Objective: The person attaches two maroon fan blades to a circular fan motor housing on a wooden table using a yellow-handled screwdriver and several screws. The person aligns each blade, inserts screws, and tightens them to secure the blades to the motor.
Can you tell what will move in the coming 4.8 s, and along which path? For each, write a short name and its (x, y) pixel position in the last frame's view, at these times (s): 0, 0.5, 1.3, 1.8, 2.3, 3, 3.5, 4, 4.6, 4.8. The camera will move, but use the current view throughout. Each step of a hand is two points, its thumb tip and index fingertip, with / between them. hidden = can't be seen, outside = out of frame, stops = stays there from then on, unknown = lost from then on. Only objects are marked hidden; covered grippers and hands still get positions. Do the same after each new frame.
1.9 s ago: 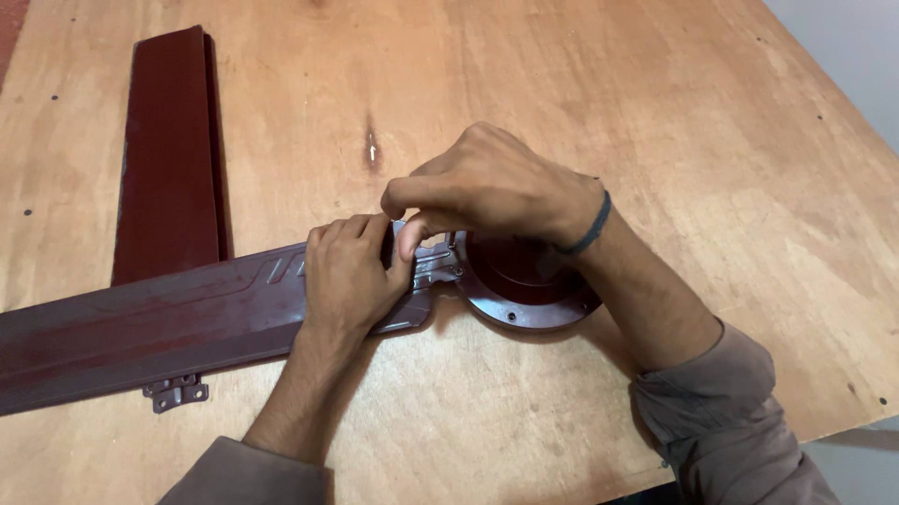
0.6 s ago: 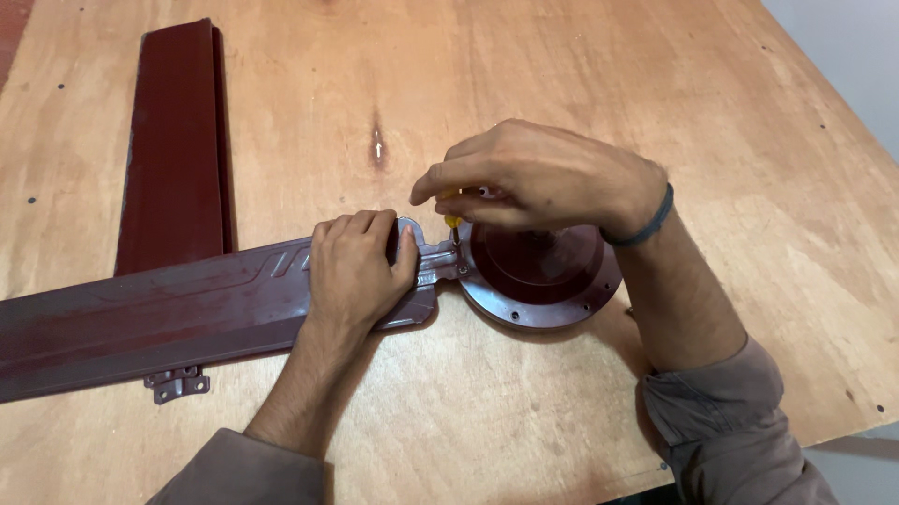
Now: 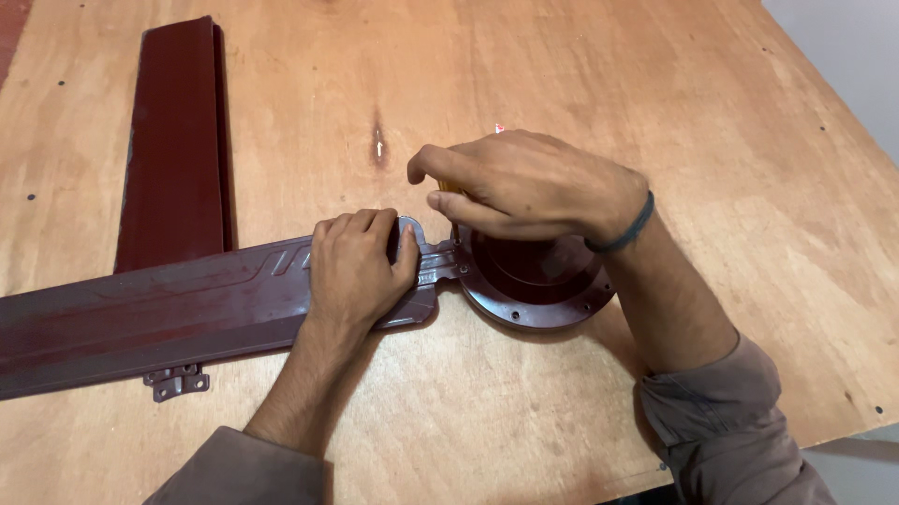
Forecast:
maroon fan blade: (183, 310) (182, 309) (186, 310) (185, 312) (178, 306) (172, 307) (173, 307) (155, 318) (158, 327) (160, 327)
yellow-handled screwdriver: (449, 196) (453, 203) (458, 213) (433, 202) (437, 212) (441, 212) (437, 211) (442, 209) (431, 206) (428, 225)
right hand: (442, 199)/(426, 174) (453, 192)/(407, 180) (452, 204)/(446, 192) (409, 219)/(443, 190) (421, 222)/(424, 214) (435, 227)/(406, 212) (443, 212)/(422, 193) (419, 210)/(438, 175) (424, 209)/(404, 163) (440, 207)/(390, 173)

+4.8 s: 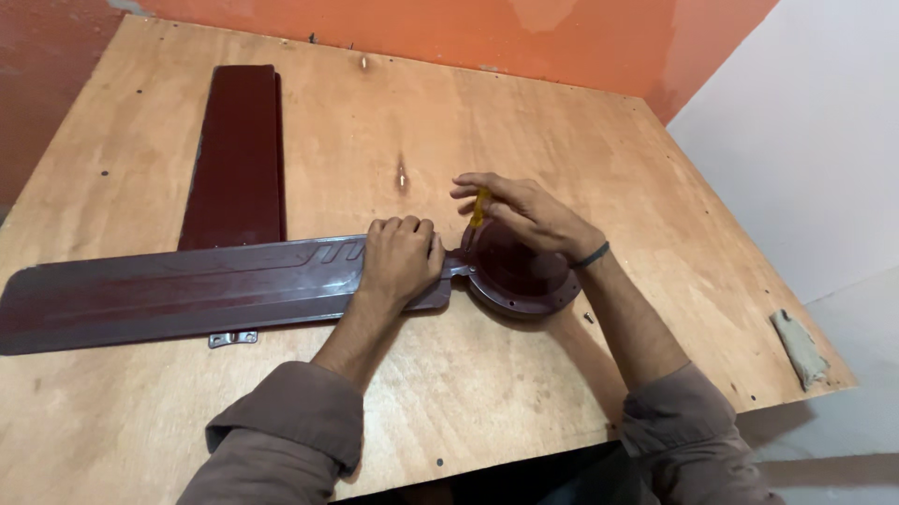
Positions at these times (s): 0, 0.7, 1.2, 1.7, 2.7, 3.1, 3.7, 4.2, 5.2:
maroon fan blade: (232, 288) (237, 293) (234, 285) (240, 274) (419, 141) (523, 145) (603, 183) (593, 178) (568, 178)
round maroon fan motor housing: (520, 267) (520, 267) (520, 267) (527, 261) (538, 280) (533, 283) (524, 278) stops
yellow-handled screwdriver: (478, 217) (476, 212) (484, 210) (531, 229) (551, 244) (541, 247) (537, 243) (544, 247) (638, 273)
left hand: (437, 238)/(429, 238) (440, 242)/(425, 235) (445, 240)/(437, 227) (467, 257)/(463, 245) (455, 256)/(455, 251) (459, 256)/(457, 256) (459, 262)/(470, 245) (458, 264)/(468, 251) (446, 256)/(451, 249)
right hand: (488, 206)/(457, 179) (473, 206)/(469, 186) (485, 196)/(476, 175) (506, 189)/(488, 193) (520, 217)/(504, 221) (511, 223)/(497, 225) (509, 214)/(494, 215) (516, 208)/(499, 210) (621, 281)/(620, 277)

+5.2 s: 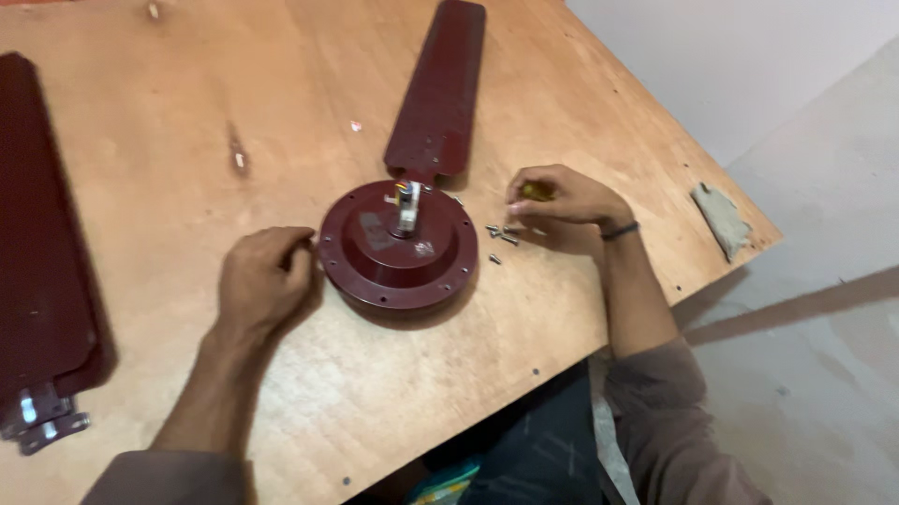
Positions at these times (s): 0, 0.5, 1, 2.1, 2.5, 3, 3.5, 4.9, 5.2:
maroon fan blade: (31, 238) hidden hidden outside outside (51, 392) (17, 368) stops
yellow-handled screwdriver: (534, 192) (499, 196) (496, 202) (520, 175) (519, 170) (512, 167) hidden (413, 203) (409, 203)
small metal screw: (457, 201) (457, 201) hidden hidden (494, 181) (479, 170) hidden hidden hidden
left hand: (302, 245)/(309, 233) (184, 277)/(156, 261) unknown
right hand: (517, 207)/(516, 201) (475, 214)/(474, 208) (481, 219)/(478, 214) (499, 186)/(495, 180) (502, 177)/(496, 170) (486, 172)/(481, 161) (340, 256)/(329, 251) (335, 268)/(329, 263) (333, 271)/(328, 258)

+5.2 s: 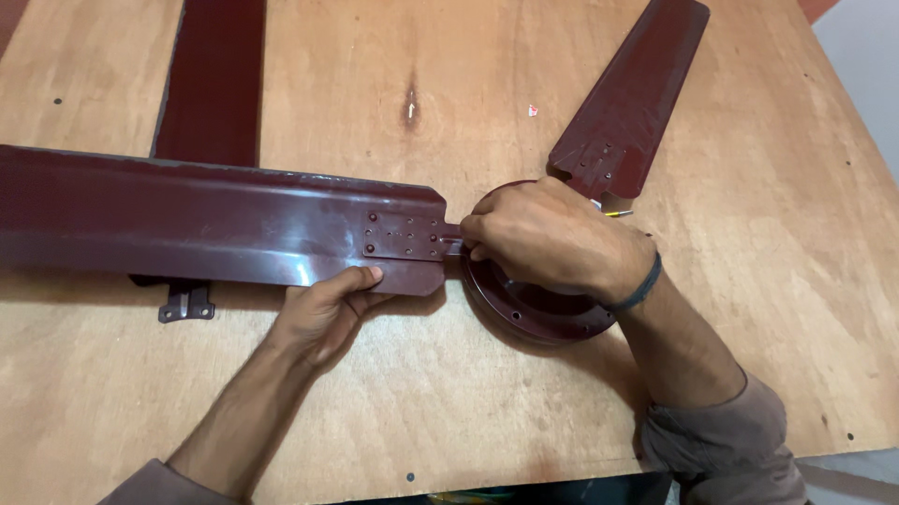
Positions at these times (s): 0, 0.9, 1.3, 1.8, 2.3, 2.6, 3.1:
maroon fan blade: (190, 222) (194, 224) (195, 222) (220, 235) (220, 256) (237, 275) (222, 279)
left hand: (376, 267)/(379, 242) (387, 272)/(417, 262) (384, 269)/(397, 255) (377, 268)/(381, 260) (381, 273)/(383, 258) (429, 317)/(461, 328) (522, 344)/(477, 233)
right hand: (481, 255)/(479, 239) (478, 274)/(480, 252) (461, 266)/(491, 250) (503, 224)/(516, 209) (493, 263)/(476, 251) (497, 260)/(484, 249) (502, 273)/(501, 259)

